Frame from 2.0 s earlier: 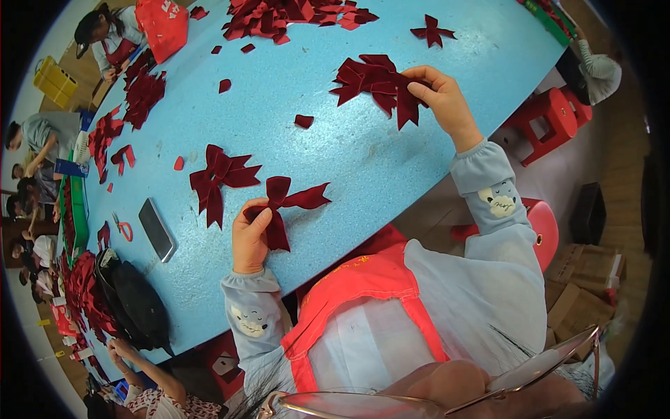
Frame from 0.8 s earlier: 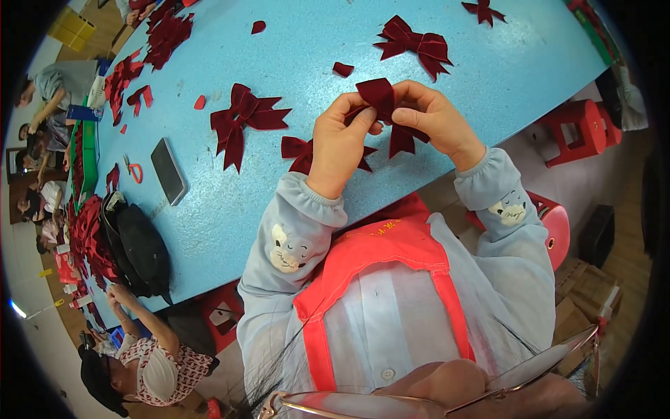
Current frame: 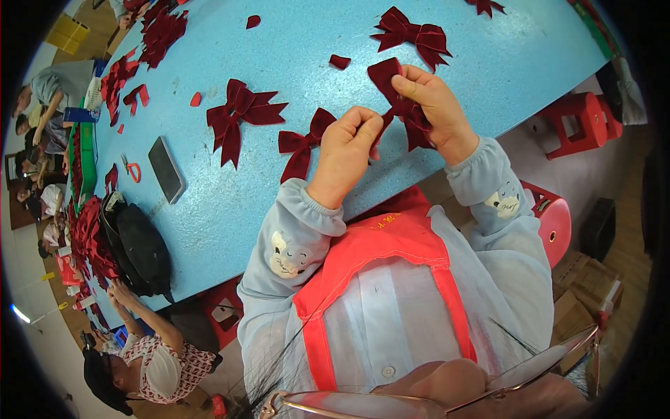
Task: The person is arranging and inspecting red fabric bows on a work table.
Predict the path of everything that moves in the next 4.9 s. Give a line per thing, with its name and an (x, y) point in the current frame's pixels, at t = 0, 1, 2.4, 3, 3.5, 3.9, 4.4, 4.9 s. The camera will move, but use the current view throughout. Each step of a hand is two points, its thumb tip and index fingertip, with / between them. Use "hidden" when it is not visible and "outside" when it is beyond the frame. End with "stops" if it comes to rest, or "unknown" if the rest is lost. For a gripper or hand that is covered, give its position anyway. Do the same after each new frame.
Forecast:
large dark red velvet bow: (312, 140) (312, 140) (312, 140) (312, 140) (304, 147) (296, 145) (256, 120) (249, 85)
smaller dark red velvet bow: (400, 107) (371, 129) (361, 119) (357, 78) stops
left hand: (381, 118)/(384, 128) (383, 122)/(390, 110) (345, 115)/(353, 114) (254, 179)/(248, 165) (261, 165)/(259, 156) (251, 160)/(248, 153) (191, 154)/(192, 145) (170, 144)/(169, 135)
right hand: (398, 78)/(391, 76) (405, 126)/(387, 127) (369, 107)/(362, 99) (354, 116)/(347, 95) (302, 132)/(278, 124) (292, 132)/(283, 125) (278, 86)/(270, 81) (231, 163)/(221, 155)

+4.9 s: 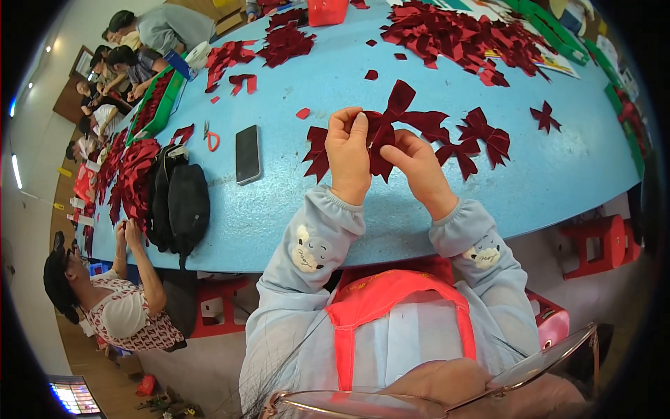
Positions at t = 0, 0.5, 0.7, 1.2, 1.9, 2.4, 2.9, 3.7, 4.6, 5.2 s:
large dark red velvet bow: (389, 117) (377, 135) (386, 149) (399, 161) (395, 147) (376, 153) (372, 184) (372, 143) (381, 153) (393, 204)
left hand: (359, 114)/(359, 110) (350, 125)/(351, 122) (363, 132)/(364, 129) (391, 143)/(390, 139) (372, 132)/(380, 135) (363, 164)/(359, 172) (337, 209)/(330, 204) (301, 182)/(320, 193) (358, 159)/(366, 165) (300, 286)/(298, 284)
right hand: (391, 147)/(383, 141) (444, 124)/(436, 111) (430, 127)/(418, 111) (407, 141)/(398, 127) (410, 130)/(405, 127) (372, 153)/(369, 149) (340, 192)/(340, 188) (352, 138)/(350, 133) (379, 147)/(372, 144) (391, 221)/(388, 214)

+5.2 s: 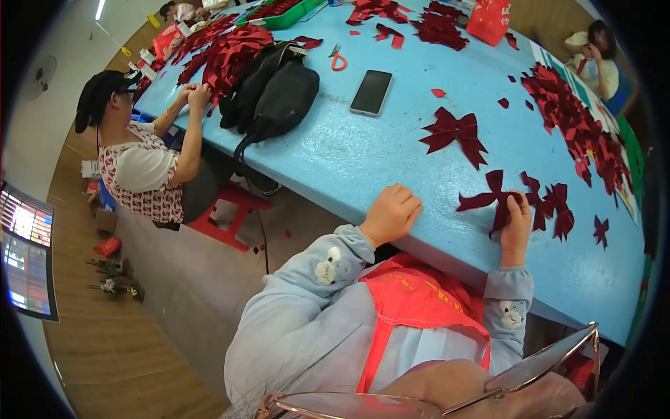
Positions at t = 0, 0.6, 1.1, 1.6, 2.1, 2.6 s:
large dark red velvet bow: (498, 195) (488, 193) (540, 58) (512, 26) outside (235, 10)
left hand: (419, 208)/(419, 205) (385, 217)/(384, 211) (434, 136)/(442, 126) (433, 116)/(437, 105) (348, 109)/(348, 101) (206, 37)/(198, 40)
right hand: (515, 197)/(515, 191) (505, 192)/(504, 190) (547, 53)/(543, 53) (519, 23)/(516, 24) outside outside

